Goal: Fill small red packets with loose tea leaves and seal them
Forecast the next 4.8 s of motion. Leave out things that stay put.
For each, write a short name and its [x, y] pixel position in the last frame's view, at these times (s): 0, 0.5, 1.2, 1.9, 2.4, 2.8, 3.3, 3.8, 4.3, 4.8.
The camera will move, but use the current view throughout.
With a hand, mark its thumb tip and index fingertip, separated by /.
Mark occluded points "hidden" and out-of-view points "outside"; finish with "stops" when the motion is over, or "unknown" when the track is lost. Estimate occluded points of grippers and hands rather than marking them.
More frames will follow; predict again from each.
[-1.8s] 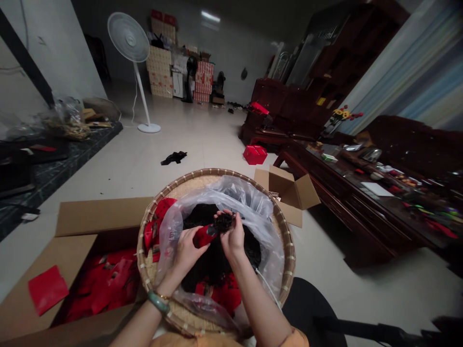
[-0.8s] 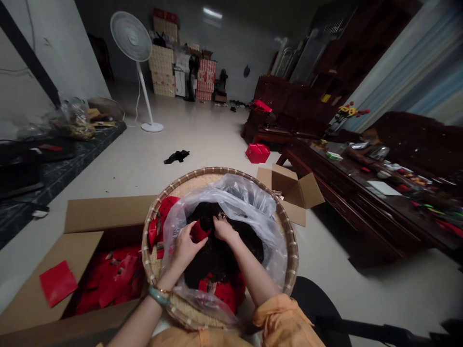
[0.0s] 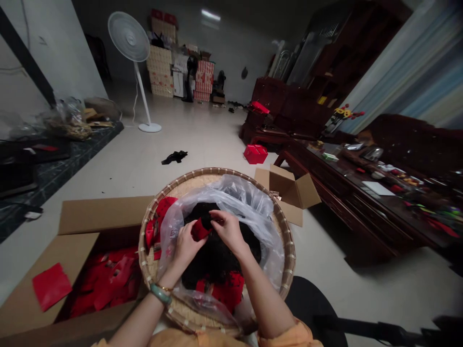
small red tea packet: [199, 230] [201, 232] [201, 233] [201, 236] [208, 243] [207, 249] [208, 241] [210, 251] [209, 249] [199, 242]
left hand: [204, 235]/[198, 221] [205, 235]/[200, 222] [203, 237]/[200, 220] [208, 238]/[207, 235] [211, 231]/[212, 228] [210, 231]/[212, 233] [208, 239]/[211, 231] [210, 255]/[217, 245] [212, 254]/[216, 244] [208, 245]/[209, 235]
right hand: [213, 222]/[210, 212] [209, 226]/[208, 215] [204, 234]/[200, 228] [223, 224]/[223, 223] [212, 228]/[212, 228] [215, 227]/[217, 230] [218, 237]/[214, 239] [225, 257]/[220, 253] [228, 249]/[223, 251] [232, 232]/[227, 228]

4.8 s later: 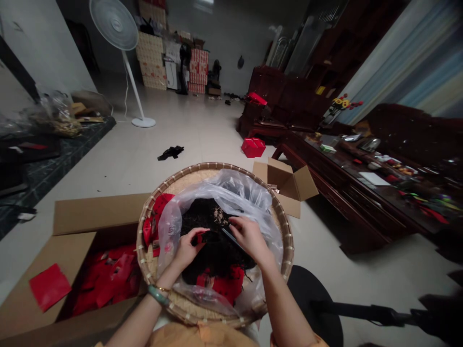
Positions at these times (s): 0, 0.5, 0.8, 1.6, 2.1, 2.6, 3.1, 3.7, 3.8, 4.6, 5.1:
small red tea packet: [198, 238] [207, 237] [209, 236] [201, 233] [194, 240] [201, 241] [207, 243] [211, 245] [212, 247] [209, 244] [209, 248]
left hand: [207, 241]/[208, 231] [203, 242]/[208, 233] [209, 243]/[211, 231] [192, 235]/[202, 222] [192, 250]/[208, 226] [198, 247]/[211, 228] [201, 244]/[211, 233] [207, 230]/[219, 233] [213, 232]/[218, 231] [214, 235]/[217, 231] [216, 243]/[216, 237]
right hand: [231, 228]/[226, 224] [225, 236]/[219, 237] [223, 235]/[220, 237] [237, 217]/[231, 213] [224, 211]/[220, 211] [209, 252]/[207, 243] [202, 254]/[207, 246] [219, 230]/[221, 233] [219, 231]/[222, 235] [230, 240]/[233, 227] [234, 239]/[235, 226]

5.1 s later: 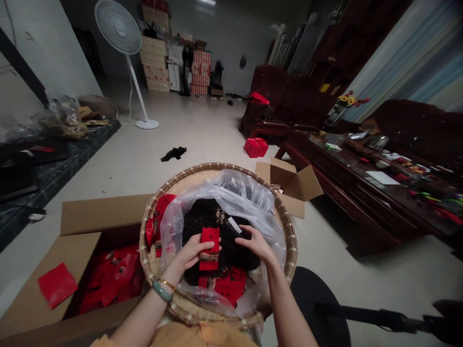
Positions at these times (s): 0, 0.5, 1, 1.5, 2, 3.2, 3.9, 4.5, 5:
small red tea packet: [210, 249] [211, 259] [210, 255] [209, 251] [209, 251] [209, 240] [208, 241] [213, 244] [211, 252]
black handheld heat sealer: [239, 231] [220, 237] [221, 233] [221, 230] [221, 229] [226, 224] [225, 224] hidden hidden
left hand: [216, 244]/[217, 238] [219, 253]/[220, 246] [211, 226]/[218, 229] [211, 223]/[215, 227] [211, 222]/[215, 227] [212, 227]/[221, 230] [209, 222]/[220, 233] [214, 229]/[218, 228] [217, 228]/[217, 233]
right hand: [235, 240]/[236, 227] [222, 244]/[218, 236] [220, 239]/[217, 234] [220, 235]/[216, 230] [219, 234]/[217, 229] [224, 228]/[222, 223] [225, 228]/[223, 222] [228, 228]/[227, 228] [222, 235]/[223, 239]

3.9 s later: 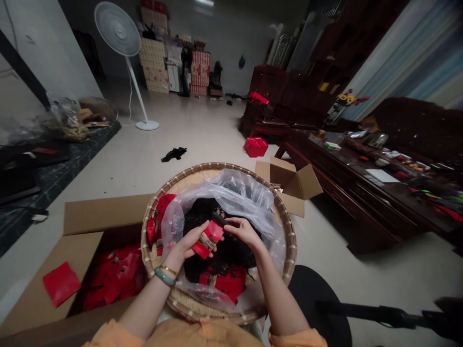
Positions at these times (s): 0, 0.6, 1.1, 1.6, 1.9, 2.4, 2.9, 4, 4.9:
small red tea packet: [208, 239] [213, 242] [211, 249] [152, 214] hidden hidden hidden hidden hidden
black handheld heat sealer: [225, 223] hidden hidden hidden [238, 245] stops
stack of empty red packets: [226, 281] [226, 281] [226, 281] [226, 281] [228, 282] [219, 285] [219, 273] [215, 250] [233, 245]
left hand: [209, 221]/[220, 231] [214, 227]/[218, 227] [217, 227]/[217, 231] [217, 242]/[218, 243] [216, 279]/[219, 269] [216, 268]/[225, 253] [214, 279]/[220, 250] [202, 260]/[206, 227] [210, 257]/[208, 261]
right hand: [225, 227]/[223, 221] [229, 226]/[227, 226] [222, 233]/[224, 237] [210, 214]/[203, 207] [225, 259]/[229, 263] [231, 291]/[231, 257] [229, 277]/[226, 263] [221, 250]/[220, 237] [242, 246]/[243, 241]

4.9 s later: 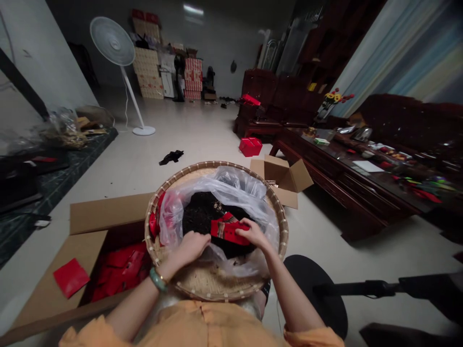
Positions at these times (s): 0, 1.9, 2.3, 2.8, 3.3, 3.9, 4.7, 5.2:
black handheld heat sealer: [231, 225] [231, 225] [231, 219] [247, 201] [241, 205] stops
stack of empty red packets: [229, 230] [228, 237] [232, 247] [230, 246] [230, 248] [229, 248] [224, 252] [224, 252]
left hand: [208, 241]/[207, 245] [207, 252]/[205, 244] [213, 250]/[219, 242] [211, 251]/[218, 243] [211, 250]/[218, 246] [208, 238]/[213, 234] [219, 216]/[220, 214] [220, 221]/[215, 223]
right hand: [237, 230]/[238, 227] [235, 246]/[236, 237] [246, 233]/[242, 232] [259, 210]/[255, 212] [245, 217]/[241, 216] [225, 228]/[223, 230] [227, 219]/[232, 203] [225, 226]/[225, 213]

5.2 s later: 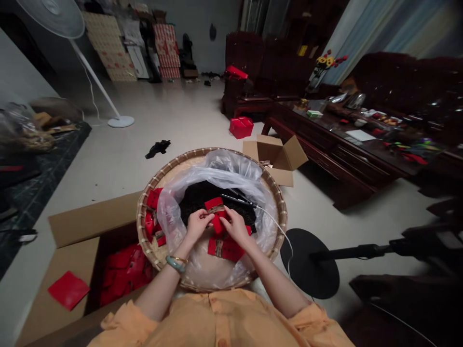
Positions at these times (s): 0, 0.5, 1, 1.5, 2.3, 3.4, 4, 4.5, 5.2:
small red tea packet: [216, 214] [214, 228] [216, 214] [212, 217] [211, 218] [202, 215] stops
left hand: [216, 215]/[211, 217] [214, 230]/[212, 216] [213, 214]/[216, 217] [207, 213]/[209, 210] [210, 224]/[211, 208] [204, 219]/[199, 207] [206, 215]/[200, 202] [206, 213]/[198, 203] [207, 215]/[199, 206]
right hand: [222, 218]/[221, 205] [219, 228]/[215, 230] [224, 212]/[224, 198] [221, 210]/[222, 213] [211, 206]/[209, 219] [217, 203]/[213, 195] [213, 206]/[203, 196] [227, 207]/[222, 204] [230, 209]/[225, 206]

